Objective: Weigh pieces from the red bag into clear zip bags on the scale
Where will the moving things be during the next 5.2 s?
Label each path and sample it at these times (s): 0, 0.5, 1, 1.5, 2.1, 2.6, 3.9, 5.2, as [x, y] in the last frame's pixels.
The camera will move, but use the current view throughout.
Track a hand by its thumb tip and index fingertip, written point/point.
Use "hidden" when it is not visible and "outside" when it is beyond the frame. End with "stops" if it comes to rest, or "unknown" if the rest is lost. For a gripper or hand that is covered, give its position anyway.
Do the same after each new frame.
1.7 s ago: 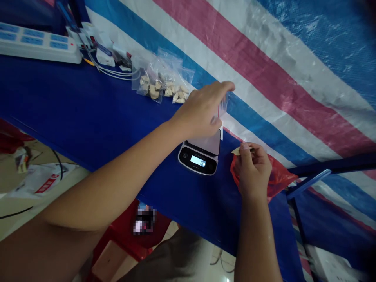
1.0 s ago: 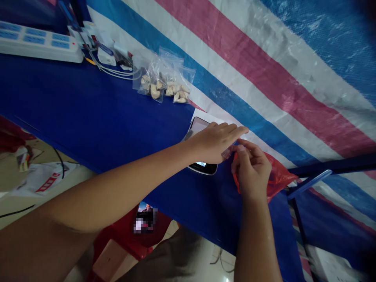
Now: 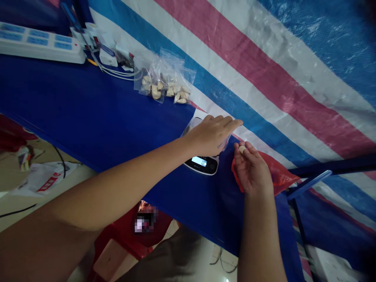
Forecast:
clear zip bag: [223, 143] [223, 151] [209, 141] stops
small pale dried chunk: [242, 149] [242, 148] [241, 153] [249, 156] hidden hidden hidden hidden
left hand: [224, 138]/[240, 126] [227, 158]/[249, 138] [189, 107]/[189, 109] [190, 110]/[190, 111] [190, 111]/[191, 112] stops
right hand: [242, 149]/[248, 144] [242, 148]/[245, 146] [240, 153]/[244, 152] [250, 157]/[254, 157] [254, 158]/[252, 161] [245, 165]/[247, 154] [235, 157]/[235, 153] [255, 155]/[256, 151]

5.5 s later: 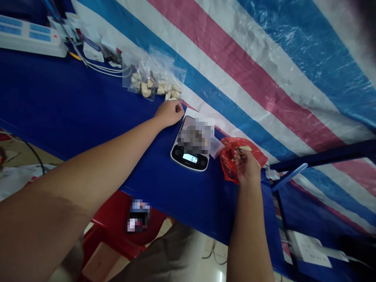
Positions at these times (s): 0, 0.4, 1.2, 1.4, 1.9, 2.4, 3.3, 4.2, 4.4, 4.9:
pale dried slice: [246, 148] [241, 150] [236, 146] [231, 150] [222, 155] [217, 147] [214, 141] hidden hidden hidden
left hand: [181, 112]/[181, 112] [181, 113]/[182, 113] [181, 112]/[181, 113] [181, 112]/[181, 113] [181, 112]/[181, 113] [181, 113]/[181, 113] [190, 110]/[185, 115] [184, 98]/[182, 95] [184, 97]/[178, 97] [182, 99]/[174, 108]
right hand: [240, 150]/[241, 149] [236, 152]/[239, 147] [234, 150]/[238, 148] [232, 155]/[236, 152] [226, 155]/[225, 158] [221, 150]/[223, 149] [218, 145]/[221, 143] [227, 144]/[231, 155] [231, 144]/[242, 161] [222, 145]/[233, 160]

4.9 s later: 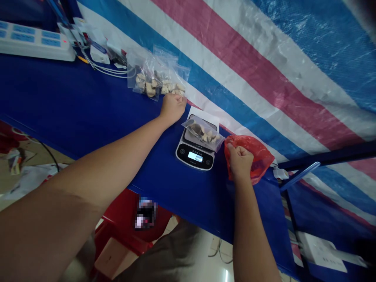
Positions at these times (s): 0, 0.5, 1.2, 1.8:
clear zip bag: [203, 133] [203, 133] [210, 126] [203, 133]
left hand: [186, 98]/[179, 106] [181, 102]/[182, 109] [181, 101]/[185, 101] [181, 88]/[189, 91]
right hand: [229, 144]/[240, 159] [232, 140]/[231, 144] [230, 104]/[229, 102] [246, 141]/[236, 147]

